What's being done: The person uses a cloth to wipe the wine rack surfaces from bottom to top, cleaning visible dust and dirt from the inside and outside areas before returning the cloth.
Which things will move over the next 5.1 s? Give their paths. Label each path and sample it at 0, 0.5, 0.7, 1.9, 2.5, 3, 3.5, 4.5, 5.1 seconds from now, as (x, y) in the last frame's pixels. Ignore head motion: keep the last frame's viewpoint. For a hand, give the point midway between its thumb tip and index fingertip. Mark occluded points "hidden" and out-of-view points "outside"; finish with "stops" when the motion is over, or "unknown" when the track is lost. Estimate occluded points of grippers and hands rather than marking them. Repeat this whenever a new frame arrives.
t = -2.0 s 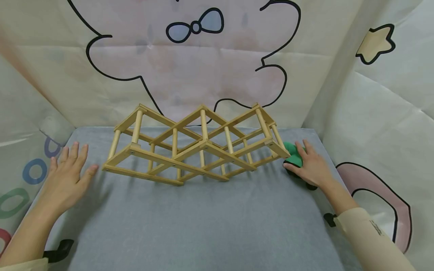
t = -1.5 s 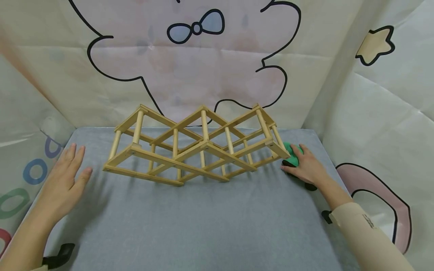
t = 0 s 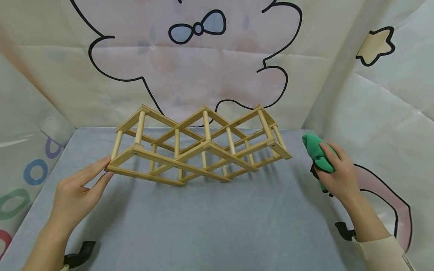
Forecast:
green and black cloth: (318, 154) (314, 166) (308, 171) (245, 188) (238, 184) (223, 181) (213, 181) (201, 186) (172, 185)
right hand: (323, 152) (319, 169) (312, 177) (243, 198) (233, 191) (217, 186) (206, 186) (187, 194) (157, 194)

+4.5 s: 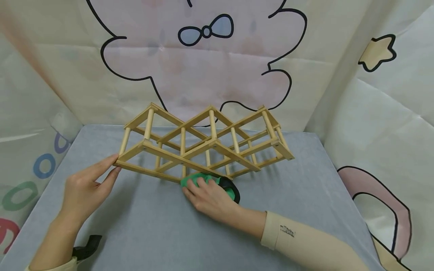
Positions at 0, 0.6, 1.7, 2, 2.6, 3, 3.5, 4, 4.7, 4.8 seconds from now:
green and black cloth: (205, 184) (178, 181) (193, 172) (202, 174) (223, 179) (229, 177) (235, 172) (241, 170) (256, 177) (258, 178)
right hand: (191, 191) (163, 190) (183, 179) (192, 180) (215, 186) (222, 181) (232, 176) (238, 176) (256, 182) (258, 184)

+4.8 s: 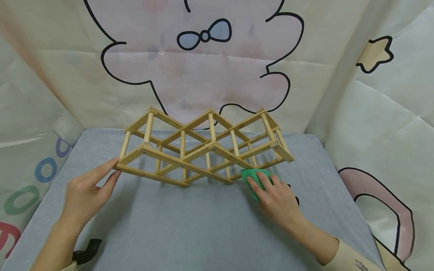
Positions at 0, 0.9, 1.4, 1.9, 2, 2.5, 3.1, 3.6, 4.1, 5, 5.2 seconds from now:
green and black cloth: (258, 180) (271, 180) (286, 172) (294, 169) (293, 168) (286, 161) (273, 163) (260, 167) (256, 168) (234, 163) (228, 160)
right hand: (258, 186) (274, 183) (287, 177) (295, 173) (295, 171) (287, 165) (273, 168) (260, 172) (256, 175) (232, 168) (227, 165)

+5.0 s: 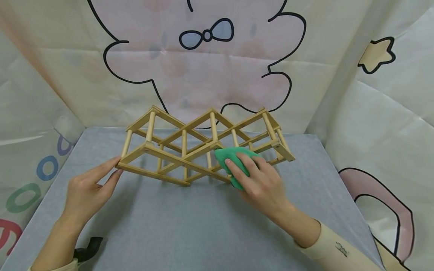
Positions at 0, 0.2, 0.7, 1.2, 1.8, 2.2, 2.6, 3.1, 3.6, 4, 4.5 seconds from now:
green and black cloth: (236, 162) (230, 160) (220, 160) (208, 165) (193, 165) (176, 160) (167, 160) (182, 165) (203, 165) (215, 160) (228, 165)
right hand: (233, 168) (228, 165) (218, 168) (204, 172) (189, 173) (170, 167) (162, 168) (179, 174) (201, 173) (212, 169) (225, 175)

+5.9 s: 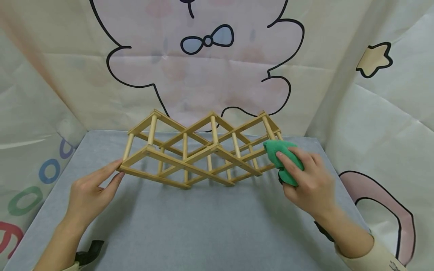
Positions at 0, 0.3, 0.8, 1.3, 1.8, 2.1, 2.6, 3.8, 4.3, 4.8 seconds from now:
green and black cloth: (283, 158) (305, 136) (296, 125) (284, 126) (284, 132) (284, 133) (282, 127) (238, 106) (233, 123) (234, 128)
right hand: (288, 164) (309, 139) (299, 128) (286, 131) (287, 140) (288, 139) (283, 132) (241, 114) (237, 130) (239, 132)

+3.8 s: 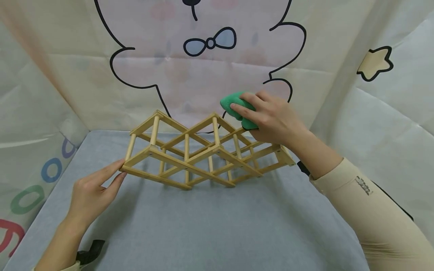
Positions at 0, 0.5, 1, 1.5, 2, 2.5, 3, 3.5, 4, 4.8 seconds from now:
green and black cloth: (240, 108) (235, 124) (236, 130) (233, 126) (223, 108) (187, 112) (176, 122) (177, 126) (176, 126) (192, 95)
right hand: (243, 116) (238, 132) (241, 133) (236, 132) (225, 115) (190, 118) (179, 126) (180, 129) (179, 128) (197, 105)

